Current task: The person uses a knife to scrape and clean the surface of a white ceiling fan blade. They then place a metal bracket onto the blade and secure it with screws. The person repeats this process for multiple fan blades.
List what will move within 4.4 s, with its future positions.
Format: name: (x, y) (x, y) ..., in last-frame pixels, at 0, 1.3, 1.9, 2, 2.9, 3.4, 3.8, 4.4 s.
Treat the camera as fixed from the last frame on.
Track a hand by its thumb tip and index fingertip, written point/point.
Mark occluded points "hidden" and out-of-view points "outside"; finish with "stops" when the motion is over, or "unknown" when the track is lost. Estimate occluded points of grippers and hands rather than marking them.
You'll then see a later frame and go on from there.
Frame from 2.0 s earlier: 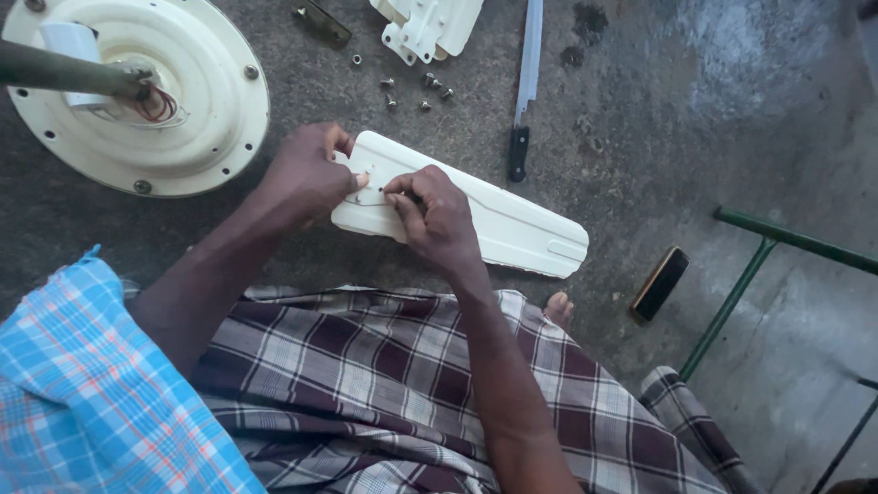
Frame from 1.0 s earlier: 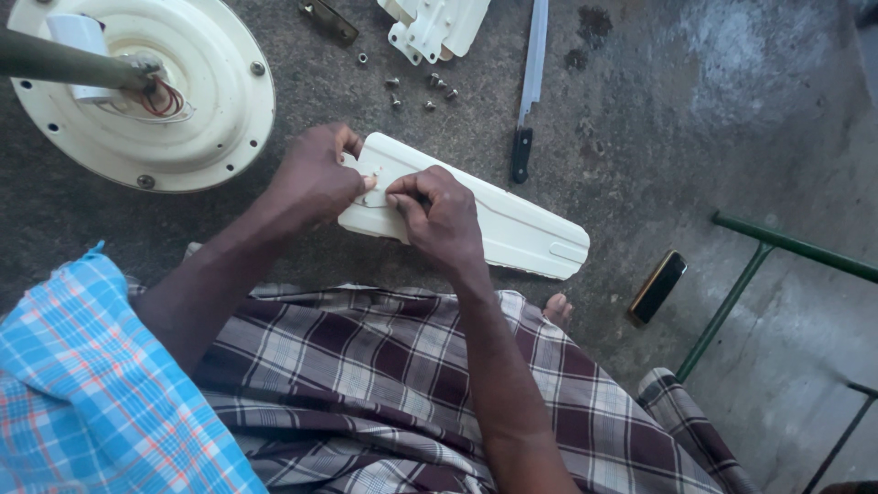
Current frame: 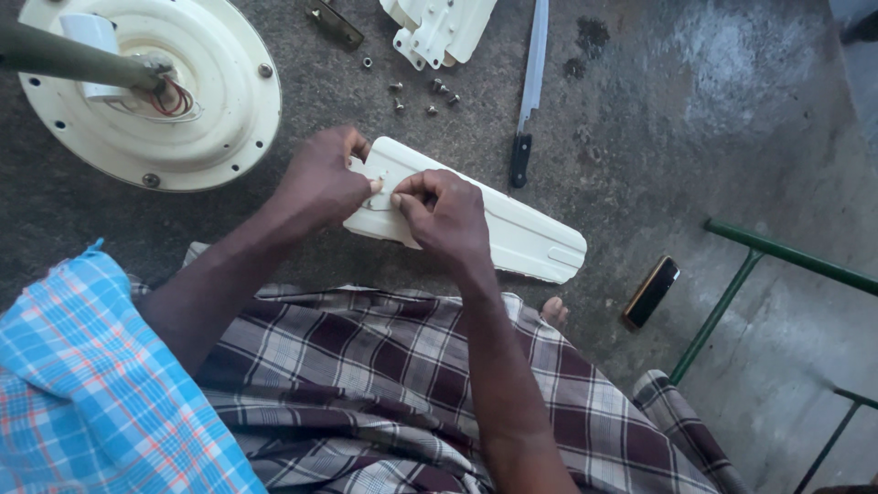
black-handled knife: (530, 95) (530, 95) (530, 95) (530, 95) (530, 95) (530, 95) (536, 101) (561, 105)
right hand: (397, 200)/(402, 192) (426, 186)/(426, 183) (408, 206)/(393, 189) (411, 206)/(394, 189) (404, 206)/(392, 191) (410, 200)/(402, 186) (498, 167)/(536, 150) (565, 166)/(585, 159)

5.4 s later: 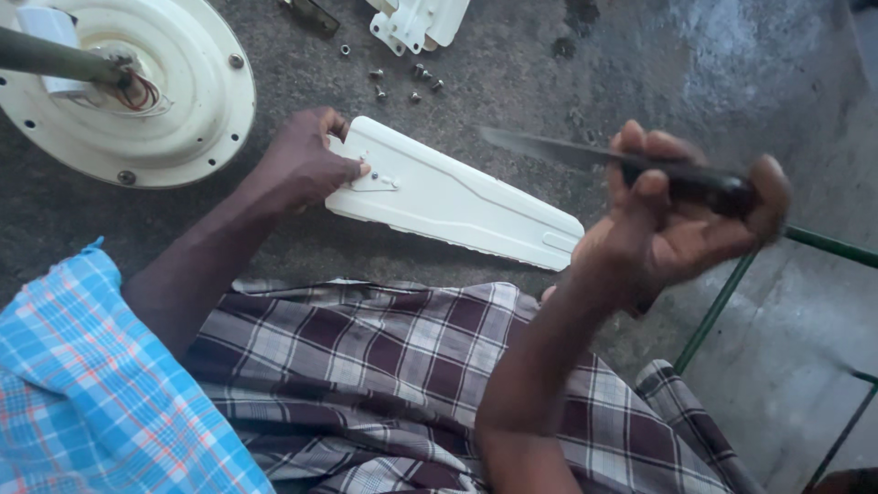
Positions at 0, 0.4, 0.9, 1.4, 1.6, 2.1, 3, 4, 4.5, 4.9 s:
black-handled knife: (617, 162) (527, 192) (503, 200) (493, 197) (490, 197) (492, 188) (477, 180) (472, 195) stops
right hand: (646, 175)/(767, 182) (549, 201)/(661, 192) (531, 207)/(630, 189) (517, 204)/(607, 183) (513, 205)/(600, 183) (505, 181)/(594, 161) (474, 195)/(547, 143) (524, 216)/(546, 172) (514, 215)/(537, 166) (505, 195)/(527, 166)

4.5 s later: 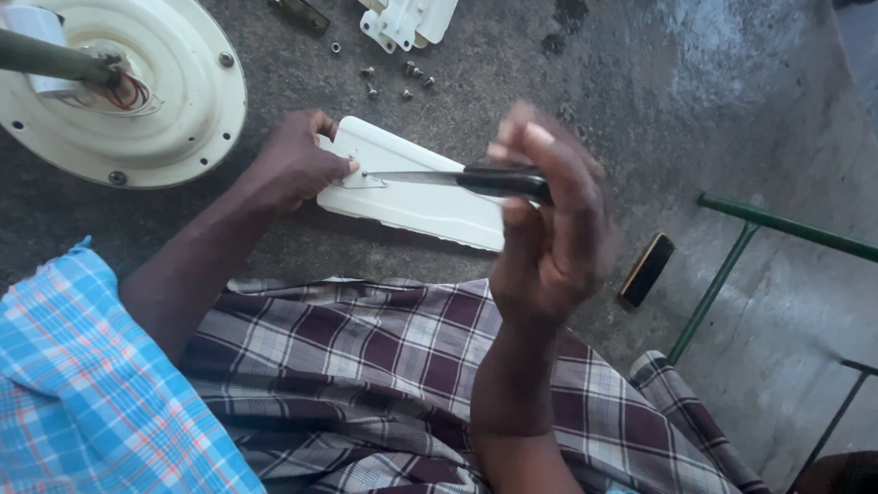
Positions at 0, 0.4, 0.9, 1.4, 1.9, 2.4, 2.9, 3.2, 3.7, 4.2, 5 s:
black-handled knife: (460, 180) (452, 178) (452, 170) (457, 171) (471, 186) (458, 190) (463, 192) (456, 200) (474, 200) stops
right hand: (501, 202)/(522, 152) (492, 182)/(512, 153) (492, 164)/(512, 137) (508, 165)/(518, 140) (510, 171)/(524, 158) (493, 209)/(496, 196) (463, 210)/(520, 159) (517, 216)/(516, 172) (513, 208)/(535, 177) (523, 217)/(531, 177) (536, 197)/(550, 166)

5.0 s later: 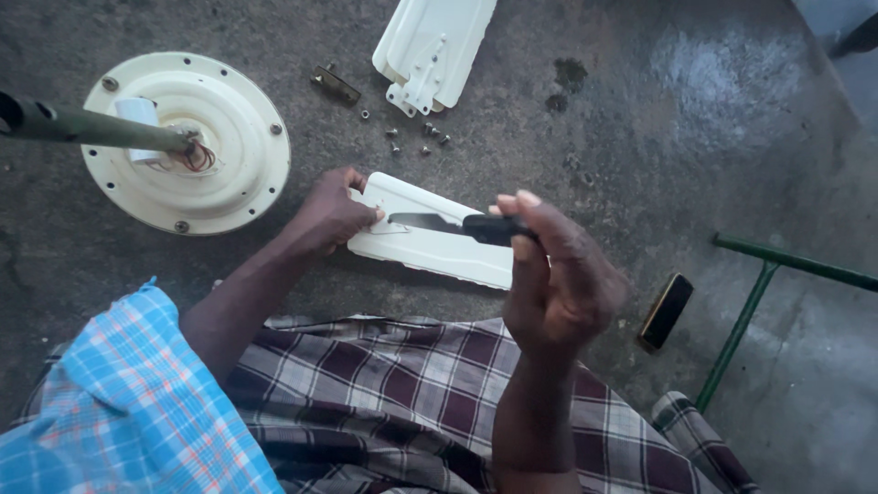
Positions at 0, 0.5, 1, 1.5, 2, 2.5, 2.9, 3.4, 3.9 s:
right hand: (518, 227)/(527, 200) (505, 253)/(503, 233) (490, 279)/(515, 237) (515, 241)/(509, 211) (502, 245)/(504, 218) (499, 237)/(527, 207) (484, 235)/(530, 198) (485, 228)/(542, 206) (504, 223)/(543, 209)

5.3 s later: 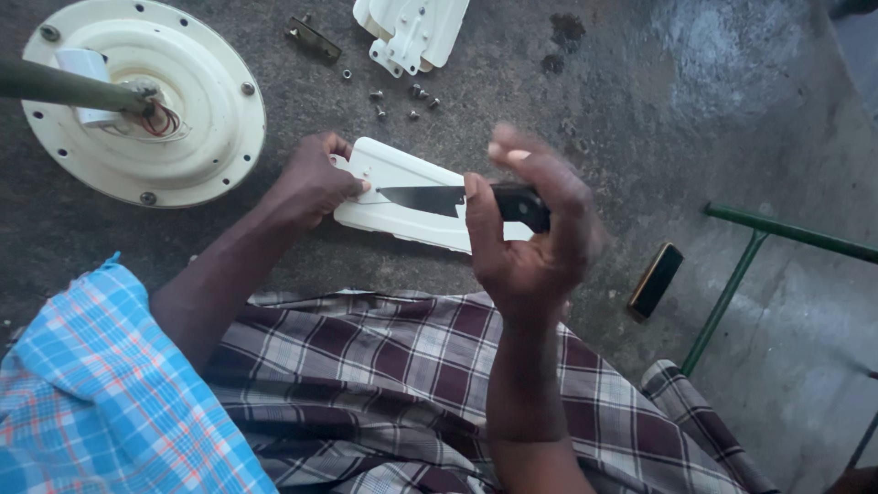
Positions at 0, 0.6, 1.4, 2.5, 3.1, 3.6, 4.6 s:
black-handled knife: (462, 200) (485, 194) (477, 199) (463, 183) (467, 187) (476, 180) (457, 201)
right hand: (477, 178)/(523, 156) (473, 217)/(582, 166) (489, 197)/(552, 186) (461, 183)/(517, 163) (504, 204)/(523, 161) (490, 184)/(543, 166) (460, 215)/(502, 191)

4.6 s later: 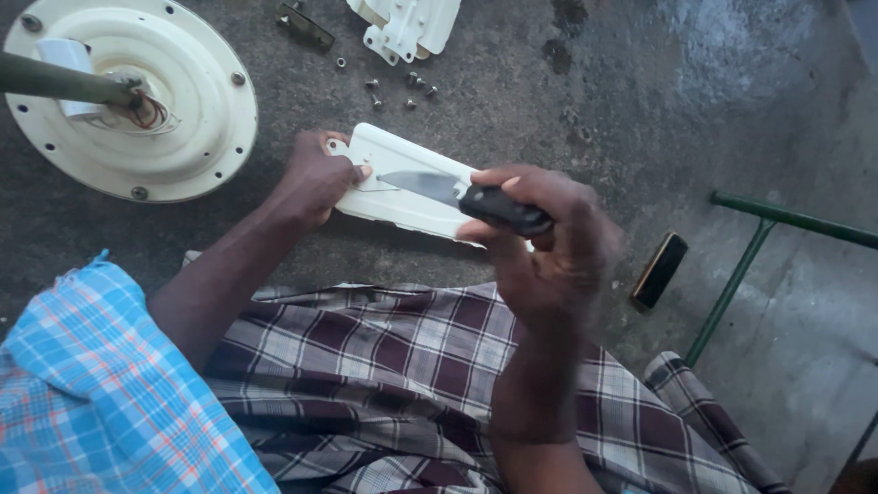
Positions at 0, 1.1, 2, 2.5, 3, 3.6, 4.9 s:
black-handled knife: (464, 196) (481, 163) (479, 185) (476, 188) (508, 188) (521, 97) (506, 79)
white fan blade with bracket: (453, 202) (456, 203) (455, 201) (458, 198) (457, 197) (472, 210) (474, 215)
small metal screw: (379, 177) (383, 178) (382, 174) (385, 172) (386, 177) (386, 177) (396, 184)
left hand: (369, 169)/(360, 148) (372, 170)/(360, 147) (371, 169)/(361, 145) (371, 168)/(363, 143) (372, 167)/(366, 143) (376, 173)/(374, 152) (387, 179)/(385, 155)
right hand: (466, 211)/(510, 186) (501, 159)/(537, 138) (484, 204)/(542, 169) (483, 213)/(526, 178) (534, 192)/(586, 175) (507, 143)/(506, 162) (400, 191)/(401, 187)

